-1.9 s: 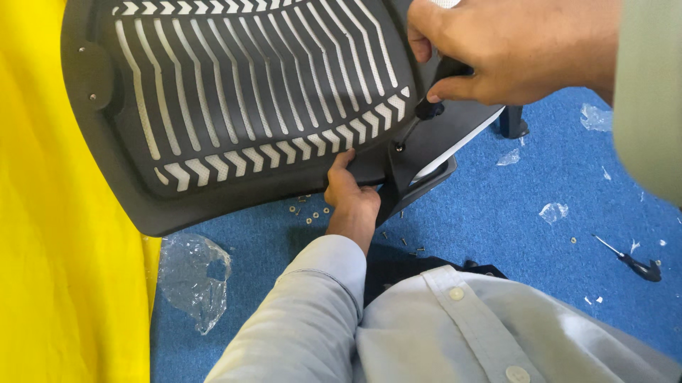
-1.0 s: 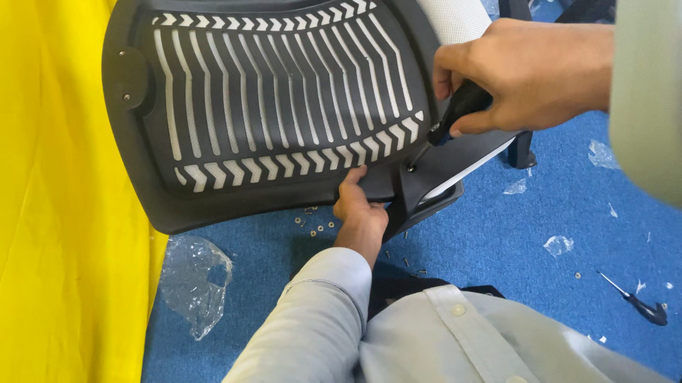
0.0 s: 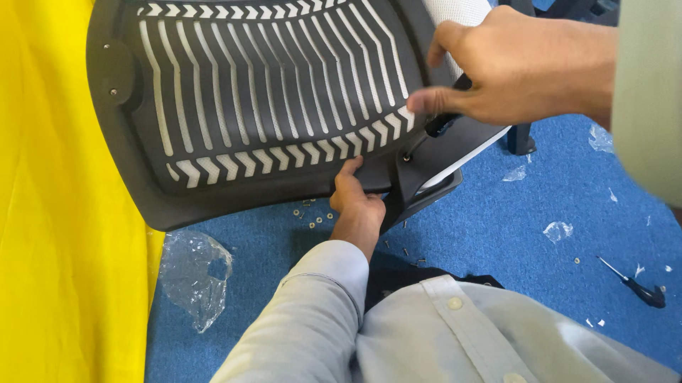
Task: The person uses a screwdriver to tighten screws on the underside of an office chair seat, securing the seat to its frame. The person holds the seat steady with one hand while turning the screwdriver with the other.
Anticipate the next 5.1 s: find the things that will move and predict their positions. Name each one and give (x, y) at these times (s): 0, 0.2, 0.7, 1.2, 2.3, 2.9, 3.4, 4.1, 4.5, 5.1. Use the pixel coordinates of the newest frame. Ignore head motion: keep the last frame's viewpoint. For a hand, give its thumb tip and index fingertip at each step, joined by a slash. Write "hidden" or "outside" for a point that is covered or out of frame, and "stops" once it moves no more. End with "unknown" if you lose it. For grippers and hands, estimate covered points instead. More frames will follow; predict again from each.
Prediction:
black-handled screwdriver: (439, 121) (435, 122) (445, 105) (439, 111) (442, 120) (449, 112) (450, 118) (444, 120) stops
right hand: (427, 105)/(443, 55) (433, 99)/(432, 73) (427, 115)/(453, 59) (457, 121)/(440, 78) (438, 95)/(449, 49) (445, 82)/(466, 22) (443, 79)/(509, 96) (438, 146)/(437, 89) (428, 92)/(463, 74) (455, 107)/(481, 79)

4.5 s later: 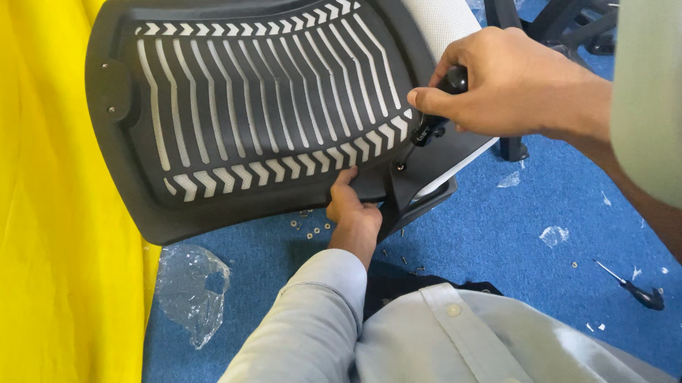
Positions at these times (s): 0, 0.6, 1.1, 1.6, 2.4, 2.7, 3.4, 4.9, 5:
right hand: (415, 101)/(448, 84) (442, 115)/(466, 87) (422, 86)/(474, 88) (445, 115)/(432, 94) (440, 118)/(421, 95) (401, 145)/(421, 95) (429, 113)/(447, 88) (406, 131)/(430, 91) (399, 111)/(426, 83)

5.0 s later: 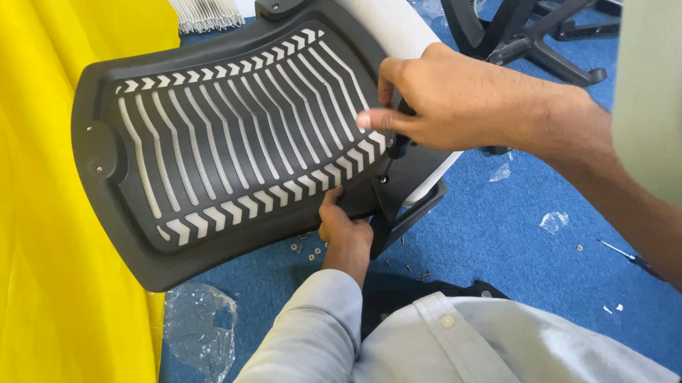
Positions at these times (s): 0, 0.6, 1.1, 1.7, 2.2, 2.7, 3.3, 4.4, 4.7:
black-handled screwdriver: (400, 141) (402, 148) (404, 124) (403, 145) (404, 139) (402, 123) (402, 130) (398, 141) (398, 139)
right hand: (365, 126)/(389, 94) (394, 133)/(415, 116) (386, 153)/(383, 98) (399, 150)/(389, 123) (395, 112)/(413, 105) (387, 95)/(410, 57) (399, 102)/(415, 85) (397, 127)/(412, 112) (394, 151)/(381, 116)

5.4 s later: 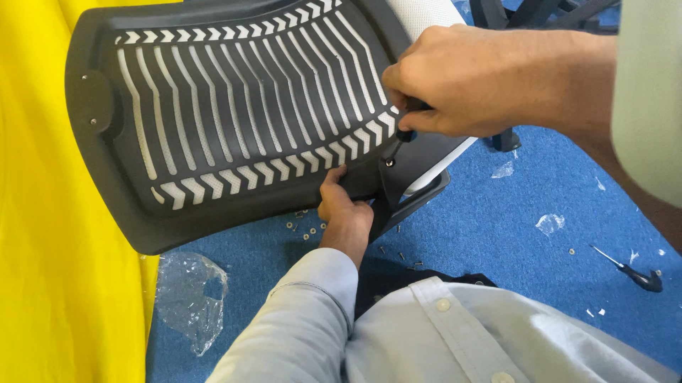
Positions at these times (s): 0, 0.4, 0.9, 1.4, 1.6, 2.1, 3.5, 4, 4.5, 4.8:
black-handled screwdriver: (407, 133) (412, 122) (405, 130) (409, 133) (410, 124) (412, 122) (405, 109) (410, 127) (418, 122) (409, 123)
right hand: (402, 123)/(409, 102) (393, 85)/(452, 64) (403, 138)/(393, 113) (399, 109)/(414, 72) (415, 120)/(400, 76) (392, 87)/(433, 60) (407, 133)/(414, 83) (414, 115)/(416, 94) (410, 90)/(438, 79) (413, 126)/(398, 104)

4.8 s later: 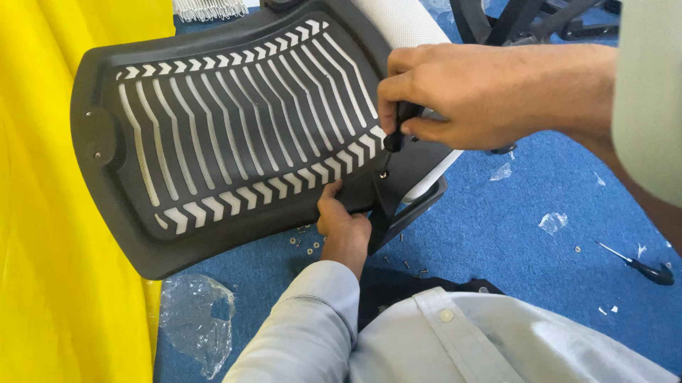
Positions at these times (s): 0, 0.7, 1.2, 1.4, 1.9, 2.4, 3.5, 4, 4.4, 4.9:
black-handled screwdriver: (396, 134) (404, 133) (407, 139) (410, 133) (407, 128) (400, 137) (406, 144) (401, 147) (407, 139) (397, 145)
right hand: (400, 137)/(384, 116) (400, 130)/(392, 106) (400, 111)/(430, 99) (406, 119)/(419, 105) (381, 89)/(409, 75) (393, 124)/(392, 99) (383, 126)/(417, 99) (389, 143)/(389, 113) (381, 106)/(415, 90) (387, 141)/(392, 113)

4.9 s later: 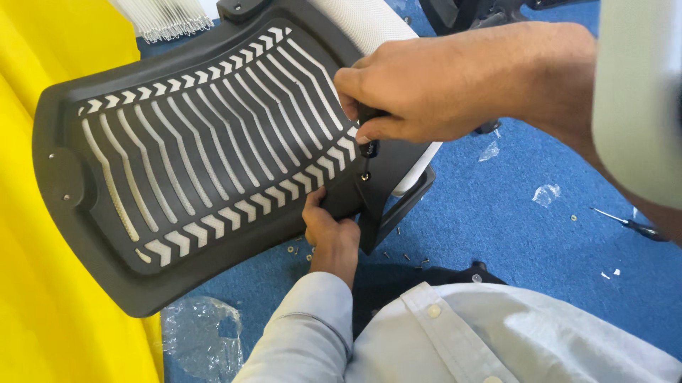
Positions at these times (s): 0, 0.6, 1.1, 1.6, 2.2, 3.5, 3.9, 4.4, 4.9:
black-handled screwdriver: (369, 146) (373, 138) (374, 143) (371, 128) (370, 139) (366, 139) (376, 132) (369, 138) (367, 145)
right hand: (357, 144)/(359, 114) (363, 118)/(369, 105) (367, 122)/(373, 101) (346, 95)/(396, 75) (355, 124)/(361, 85) (359, 128)/(360, 111) (351, 102)/(388, 78) (361, 125)/(357, 108) (357, 122)/(358, 102)

